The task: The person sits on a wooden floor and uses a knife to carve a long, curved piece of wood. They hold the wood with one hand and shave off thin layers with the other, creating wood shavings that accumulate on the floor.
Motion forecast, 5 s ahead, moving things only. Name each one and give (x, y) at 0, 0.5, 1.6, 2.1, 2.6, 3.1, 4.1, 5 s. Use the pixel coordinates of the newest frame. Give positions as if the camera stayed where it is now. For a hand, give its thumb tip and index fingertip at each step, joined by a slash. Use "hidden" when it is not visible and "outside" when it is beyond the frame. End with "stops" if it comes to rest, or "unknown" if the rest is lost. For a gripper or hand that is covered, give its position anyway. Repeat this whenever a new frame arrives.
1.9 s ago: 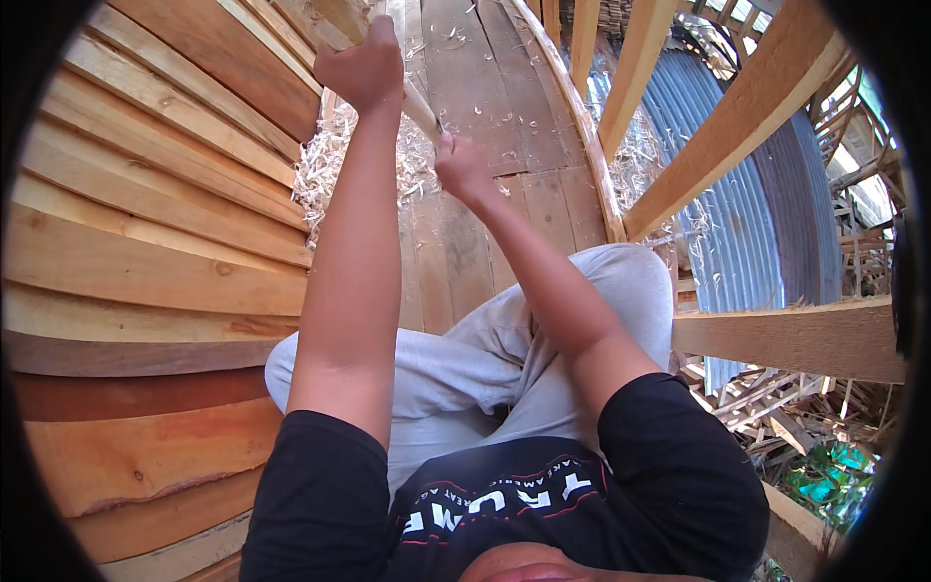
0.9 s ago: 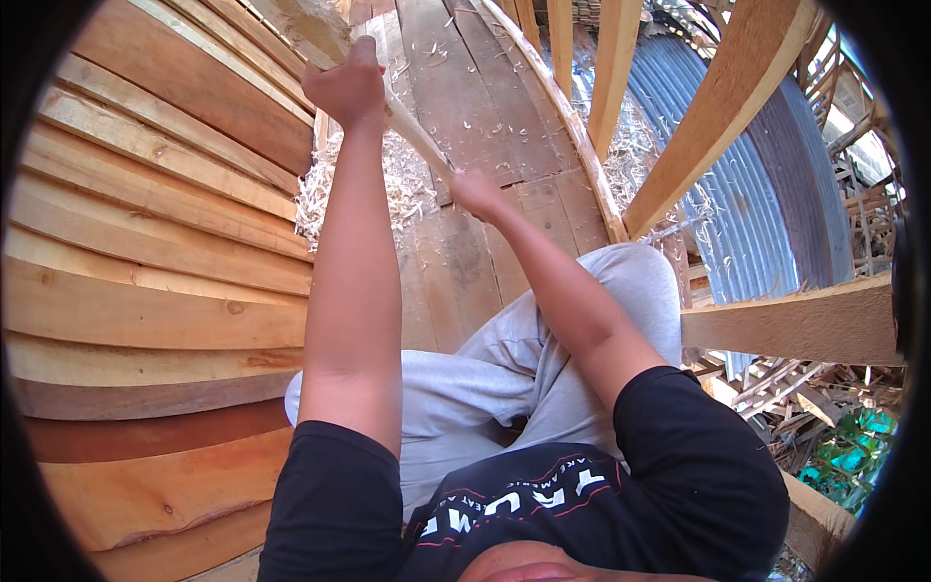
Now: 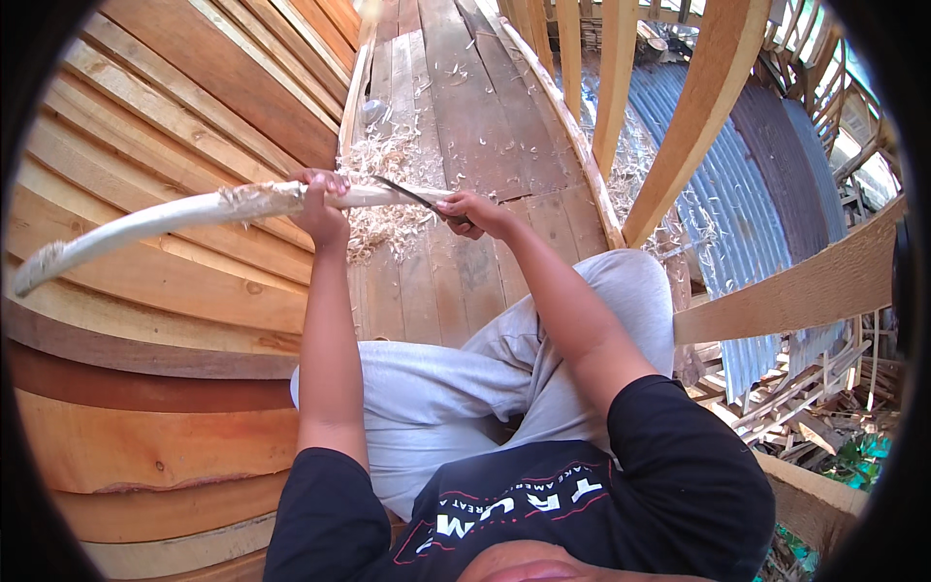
long curved wooden stick: (274, 199) (278, 268) (233, 279) (261, 241) (264, 250) (270, 262) (301, 248) (279, 254)
small carving knife: (422, 201) (506, 203) (471, 193) (445, 223) (393, 231) (433, 195) (465, 201) (430, 204)
left hand: (322, 177)/(312, 180) (322, 235)/(309, 238) (261, 256)/(254, 257) (303, 227)/(294, 221) (299, 231)/(293, 229) (315, 230)/(294, 226) (334, 209)/(323, 218) (312, 219)/(301, 230)
right hand: (439, 205)/(452, 222) (510, 202)/(513, 211) (464, 202)/(471, 198) (451, 218)/(463, 247) (433, 226)/(447, 247) (447, 209)/(458, 227) (476, 202)/(484, 226) (449, 206)/(458, 229)

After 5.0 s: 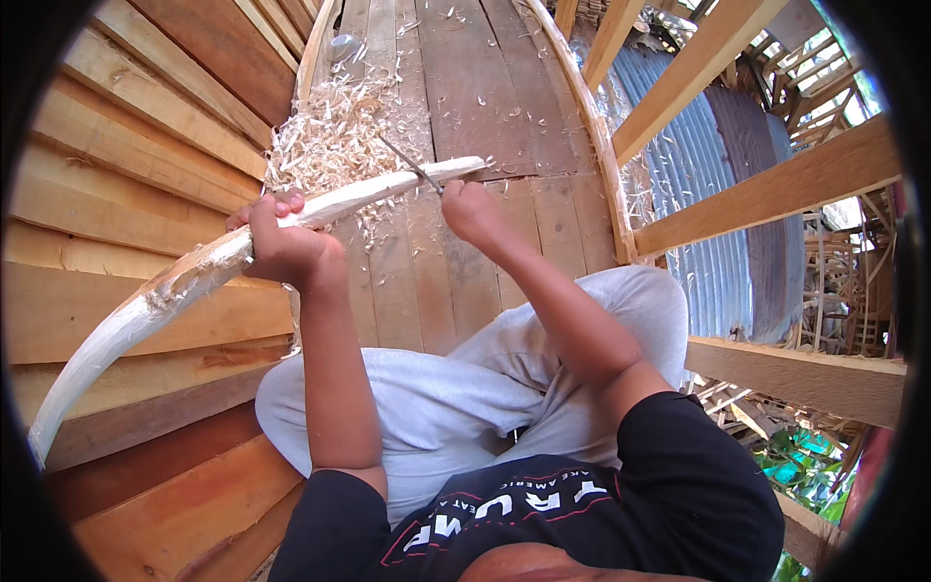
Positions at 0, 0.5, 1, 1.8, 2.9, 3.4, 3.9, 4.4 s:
long curved wooden stick: (225, 256) (255, 265) (247, 269) (176, 257) (186, 292) (196, 290) stops
small carving knife: (423, 175) (453, 170) (439, 173) (433, 170) (390, 190) (449, 180) (454, 180) (466, 183)
left hand: (273, 200)/(255, 217) (303, 201)/(281, 214) (295, 190)/(274, 209) (164, 229)/(192, 214) (161, 278)/(216, 255) (172, 293)/(223, 250) (169, 282)/(222, 240) (174, 279)/(225, 237)
right hand: (451, 183)/(453, 208) (471, 172)/(470, 194) (458, 164)/(460, 197) (448, 169)/(454, 204) (444, 186)/(447, 212) (466, 184)/(467, 204) (477, 181)/(476, 201) (481, 186)/(484, 197)

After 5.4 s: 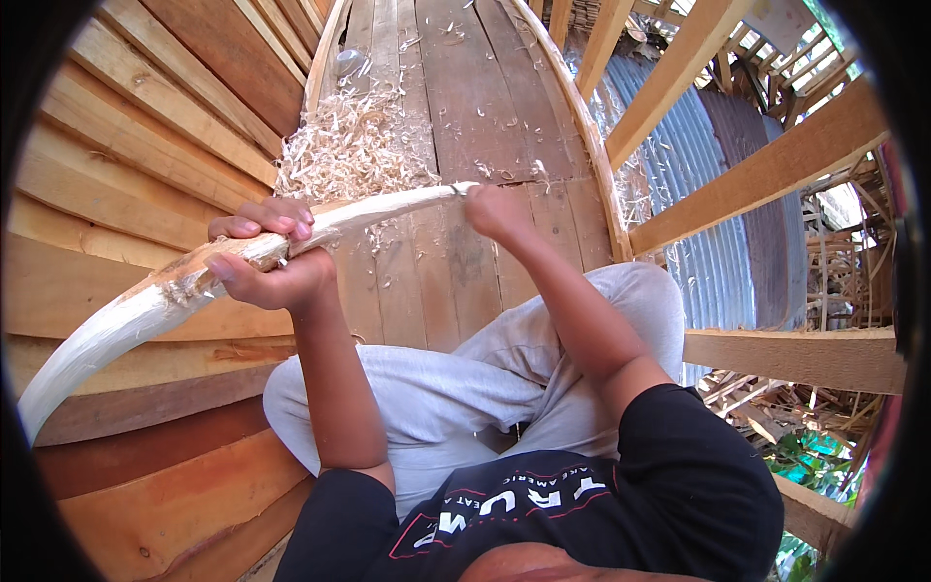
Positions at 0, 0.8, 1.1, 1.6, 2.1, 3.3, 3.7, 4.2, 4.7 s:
small carving knife: (455, 189) (444, 181) (449, 183) (451, 180) (474, 188) (445, 183) (428, 187) (466, 185) (494, 178)
left hand: (200, 260)/(248, 230) (190, 240)/(235, 231) (190, 244)/(239, 234) (187, 241)/(235, 233) (209, 242)/(253, 229) (196, 236)/(238, 233) (196, 241)/(247, 237) (198, 234)/(224, 227) (196, 232)/(242, 228)
right hand: (476, 195)/(481, 205) (466, 185)/(467, 204) (473, 181)/(476, 199) (475, 185)/(476, 204) (481, 188)/(486, 202) (475, 185)/(477, 201) (475, 189)/(478, 202) (484, 184)/(488, 199) (505, 158)/(508, 183)

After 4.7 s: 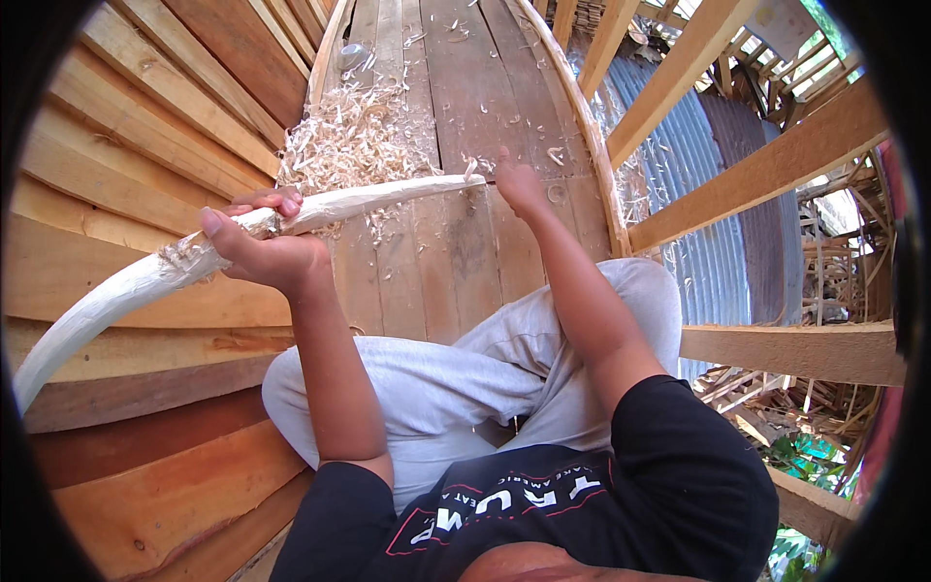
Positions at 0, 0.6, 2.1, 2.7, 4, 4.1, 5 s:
long curved wooden stick: (211, 249) (212, 247) (214, 244) (213, 241) (175, 288) (175, 289) (123, 356)
small carving knife: (492, 175) (458, 166) (472, 176) (482, 176) (492, 158) (494, 158) (369, 120)
left hand: (199, 216)/(245, 215) (201, 217)/(241, 214) (199, 211)/(246, 213) (198, 213)/(246, 213) (144, 275)/(203, 252) (143, 276)/(203, 252) (98, 351)/(151, 306)
right hand: (503, 155)/(506, 180) (464, 169)/(477, 200) (478, 174)/(493, 208) (482, 178)/(503, 203) (495, 157)/(515, 185) (498, 156)/(517, 184) (370, 125)/(414, 139)

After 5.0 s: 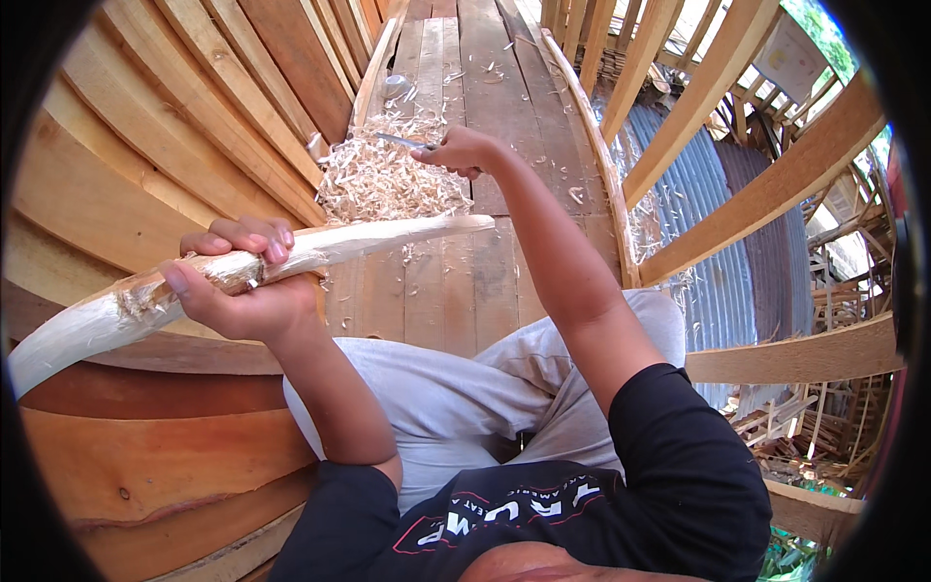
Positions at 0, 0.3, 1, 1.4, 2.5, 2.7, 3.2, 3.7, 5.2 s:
long curved wooden stick: (182, 287) (200, 269) (303, 229) (300, 230) (327, 160) (352, 108) (320, 111) (367, 47) (381, 15)
small carving knife: (416, 145) (448, 156) (478, 212) (451, 211) (460, 206) (498, 217) (444, 193) (490, 207) (474, 190)
left hand: (159, 274)/(221, 252) (181, 255)/(235, 234) (308, 263)/(336, 211) (287, 251)/(329, 212) (342, 152)/(369, 153) (373, 93)/(395, 109) (342, 80)/(356, 112) (409, 15)/(395, 43) outside/(406, 32)
right hand: (417, 149)/(454, 167) (460, 169)/(479, 182) (492, 218)/(494, 245) (473, 204)/(474, 229) (474, 211)/(474, 220) (503, 217)/(503, 225) (462, 199)/(457, 212) (493, 210)/(492, 220) (474, 196)/(472, 208)

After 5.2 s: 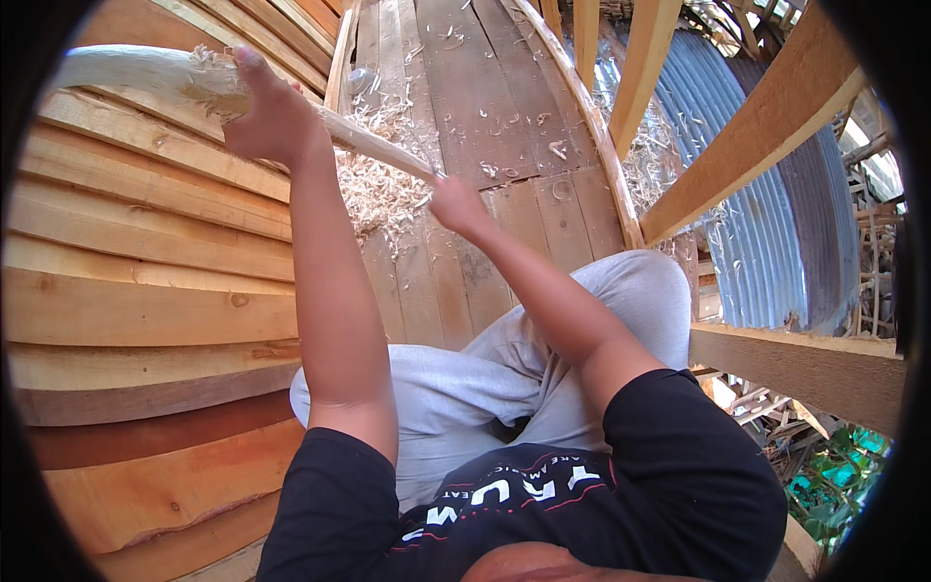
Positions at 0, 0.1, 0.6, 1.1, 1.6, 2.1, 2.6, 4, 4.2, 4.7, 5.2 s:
long curved wooden stick: (230, 87) (233, 83) (226, 89) (221, 96) (224, 100) (257, 76) (268, 61) (209, 253) (203, 256) (207, 224) (229, 229)
small carving knife: (435, 178) (438, 178) (443, 182) (443, 188) (417, 170) (459, 198) (462, 193) (468, 188) (494, 179) (480, 173) (444, 173)
left hand: (246, 51)/(270, 79) (248, 44)/(271, 73) (238, 53)/(255, 80) (242, 64)/(255, 83) (244, 69)/(255, 89) (280, 23)/(206, 61) (294, 10)/(293, 33) (196, 239)/(228, 226) (188, 249)/(202, 229) (186, 270)/(196, 204) (253, 205)/(225, 196)
right hand: (435, 185)/(441, 195) (441, 187)/(444, 200) (440, 188)/(447, 201) (432, 186)/(441, 198) (427, 180)/(438, 194) (457, 200)/(469, 208) (463, 205)/(471, 206) (486, 215)/(490, 216) (499, 201)/(504, 203) (482, 182)/(491, 196) (453, 182)/(459, 200)

